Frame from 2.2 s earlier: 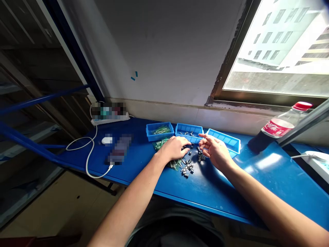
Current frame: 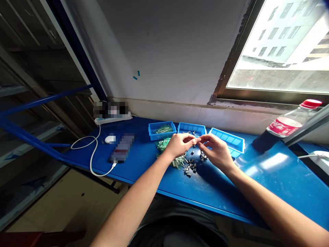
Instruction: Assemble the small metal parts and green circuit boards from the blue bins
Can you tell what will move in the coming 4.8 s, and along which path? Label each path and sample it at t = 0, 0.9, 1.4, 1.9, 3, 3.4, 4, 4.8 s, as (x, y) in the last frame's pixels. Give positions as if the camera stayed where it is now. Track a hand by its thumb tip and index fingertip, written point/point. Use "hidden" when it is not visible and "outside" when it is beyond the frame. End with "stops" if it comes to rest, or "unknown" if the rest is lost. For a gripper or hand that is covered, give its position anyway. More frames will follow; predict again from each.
small metal screw: (197, 141) (197, 140) (196, 141) (197, 138) (183, 129) hidden hidden hidden
small metal screw: hidden hidden hidden hidden hidden hidden (188, 151) (196, 139)
left hand: (198, 141)/(198, 141) (196, 142)/(197, 142) (194, 144)/(199, 141) (195, 142)/(196, 138) (183, 131)/(186, 129) (187, 134)/(190, 134) (192, 137)/(195, 139) (193, 143)/(199, 140)
right hand: (198, 143)/(198, 141) (198, 144)/(197, 142) (197, 143)/(198, 141) (198, 143)/(201, 139) (194, 147)/(192, 146) (188, 157)/(184, 155) (191, 153)/(188, 154) (197, 143)/(197, 142)

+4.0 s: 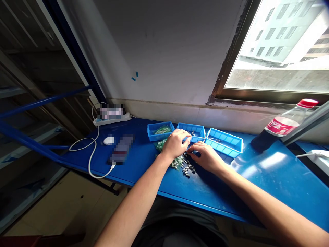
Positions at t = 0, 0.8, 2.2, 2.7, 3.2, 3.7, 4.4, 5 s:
small metal screw: (187, 152) (195, 140) (195, 142) (196, 142) stops
left hand: (190, 138)/(193, 139) (192, 143)/(198, 140) (192, 145)/(196, 142) (196, 144)/(198, 143) (192, 144)/(196, 141) (195, 141)/(196, 145) (193, 144)/(196, 141) (193, 141)/(195, 137)
right hand: (189, 153)/(187, 154) (196, 143)/(195, 142) (195, 144)/(196, 144) (196, 145)/(194, 142) (195, 144)/(196, 143) (195, 144)/(195, 142) (195, 143)/(195, 144) (196, 143)/(199, 142)

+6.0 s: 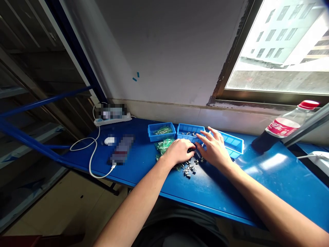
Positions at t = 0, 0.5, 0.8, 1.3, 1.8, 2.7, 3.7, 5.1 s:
left hand: (195, 152)/(196, 150) (192, 145)/(195, 145) (194, 142)/(195, 139) (194, 142)/(197, 141) (196, 141)/(198, 138) (194, 143)/(198, 142) (195, 143)/(198, 143) (196, 141)/(196, 136)
right hand: (198, 143)/(195, 134) (197, 145)/(194, 139) (196, 144)/(195, 143) (196, 143)/(197, 143) (197, 143)/(197, 141) (196, 145)/(196, 141) (197, 145)/(196, 141) (197, 143)/(199, 140)

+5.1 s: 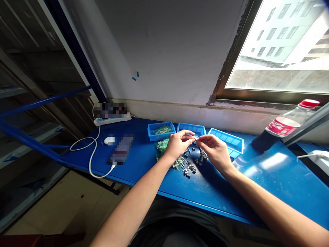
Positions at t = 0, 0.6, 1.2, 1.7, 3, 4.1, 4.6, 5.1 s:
small metal screw: (196, 139) (194, 136) (186, 131) hidden hidden hidden hidden hidden
small green circuit boards: hidden hidden hidden hidden (181, 158) (197, 137) (201, 139) (199, 135)
left hand: (195, 141)/(195, 135) (193, 137)/(191, 129) (184, 132)/(188, 131) (184, 133)/(187, 133) (188, 135)/(190, 135) (198, 143)/(199, 135) (202, 152)/(202, 140) (195, 139)/(194, 134)
right hand: (197, 142)/(199, 140) (198, 141)/(197, 139) (189, 154)/(185, 152) (181, 171)/(173, 168) (182, 161)/(179, 155) (201, 140)/(205, 134) (203, 137)/(206, 132) (200, 140)/(203, 132)

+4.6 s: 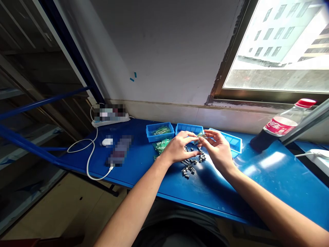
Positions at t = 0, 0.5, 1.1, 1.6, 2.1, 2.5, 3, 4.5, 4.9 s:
small green circuit boards: (199, 139) (197, 135) (198, 139) (193, 137) (198, 138) (195, 138) (199, 137) (164, 130) (163, 130)
left hand: (200, 152)/(201, 140) (194, 140)/(193, 135) (198, 149)/(203, 138) (195, 138)/(197, 138) (196, 143)/(198, 138) (193, 139)/(195, 135) (198, 146)/(198, 137) (174, 131)/(174, 132) (188, 137)/(191, 136)
right hand: (202, 138)/(204, 132) (199, 140)/(202, 132) (202, 137)/(202, 131) (198, 140)/(195, 138) (199, 139)/(200, 136) (197, 140)/(196, 138) (199, 139)/(201, 133) (185, 158)/(182, 157) (190, 154)/(185, 155)

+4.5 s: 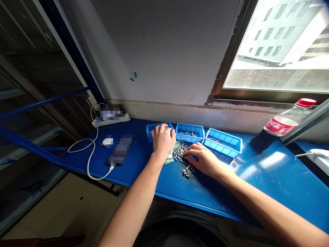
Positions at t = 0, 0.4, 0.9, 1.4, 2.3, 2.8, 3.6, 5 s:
small metal screw: hidden (187, 153) (192, 143) (191, 140) (194, 137) stops
left hand: (174, 131)/(174, 132) (188, 136)/(191, 136) (192, 141)/(196, 139) (193, 139)/(194, 136) (195, 141)/(192, 131) (196, 141)/(193, 140) (195, 138)/(197, 136) (193, 143)/(195, 139)
right hand: (185, 158)/(182, 157) (190, 154)/(185, 155) (194, 146)/(191, 146) (194, 145)/(192, 143) (196, 141)/(197, 143) (195, 143)/(193, 143) (195, 142)/(192, 143) (197, 141)/(196, 142)

